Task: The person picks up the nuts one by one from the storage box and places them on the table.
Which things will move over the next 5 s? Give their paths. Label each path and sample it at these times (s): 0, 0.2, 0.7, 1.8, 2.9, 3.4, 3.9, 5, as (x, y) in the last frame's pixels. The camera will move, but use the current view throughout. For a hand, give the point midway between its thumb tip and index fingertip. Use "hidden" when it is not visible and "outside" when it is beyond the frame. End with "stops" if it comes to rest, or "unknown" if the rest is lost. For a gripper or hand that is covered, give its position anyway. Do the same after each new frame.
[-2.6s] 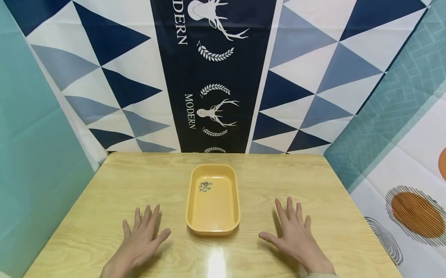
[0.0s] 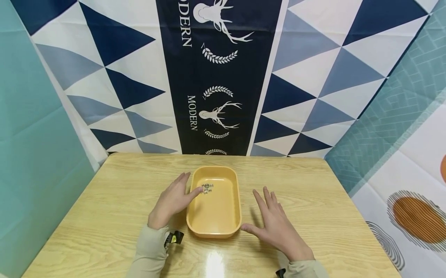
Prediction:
left hand: (203, 179) (201, 179) (199, 187) (200, 191) (198, 196) (198, 197) (197, 197) (198, 189)
right hand: (255, 208) (255, 207) (253, 207) (242, 193) (222, 173) (222, 168) (219, 168) (219, 169)

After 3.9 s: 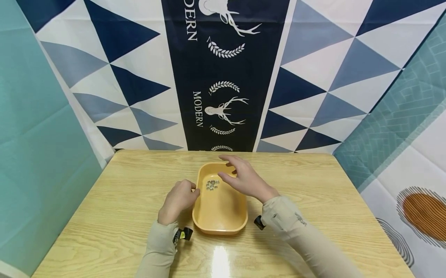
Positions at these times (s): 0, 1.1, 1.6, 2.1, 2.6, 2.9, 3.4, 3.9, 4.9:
right hand: (225, 165) (225, 166) (225, 166) (221, 165) (219, 167) (219, 168) (221, 173) (219, 173) (221, 181)

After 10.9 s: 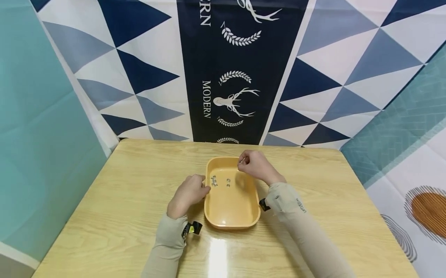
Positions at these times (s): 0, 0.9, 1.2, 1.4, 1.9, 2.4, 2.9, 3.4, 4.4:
large silver metal nut: (243, 161) (260, 162) (263, 167) (265, 172) (267, 178) stops
right hand: (247, 165) (265, 165) (268, 170) (271, 174) (273, 179) (272, 180) (272, 180) (272, 179) (263, 162)

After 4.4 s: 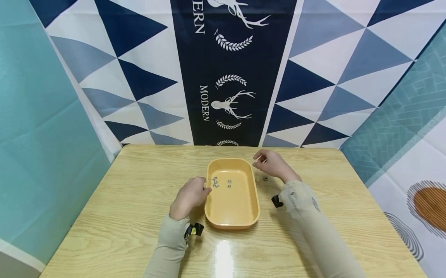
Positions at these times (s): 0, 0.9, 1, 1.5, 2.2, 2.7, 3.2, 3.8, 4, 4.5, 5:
right hand: (261, 162) (238, 161) (236, 161) (229, 167) (226, 176) (223, 180) (222, 183) (226, 182) (226, 183) (227, 183) (235, 177)

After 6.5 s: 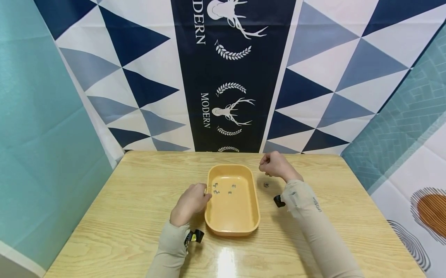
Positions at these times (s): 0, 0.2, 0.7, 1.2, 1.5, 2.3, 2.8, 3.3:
small silver metal nut: hidden hidden (269, 175) (270, 182) stops
right hand: (268, 167) (271, 170) (277, 176) (278, 184) stops

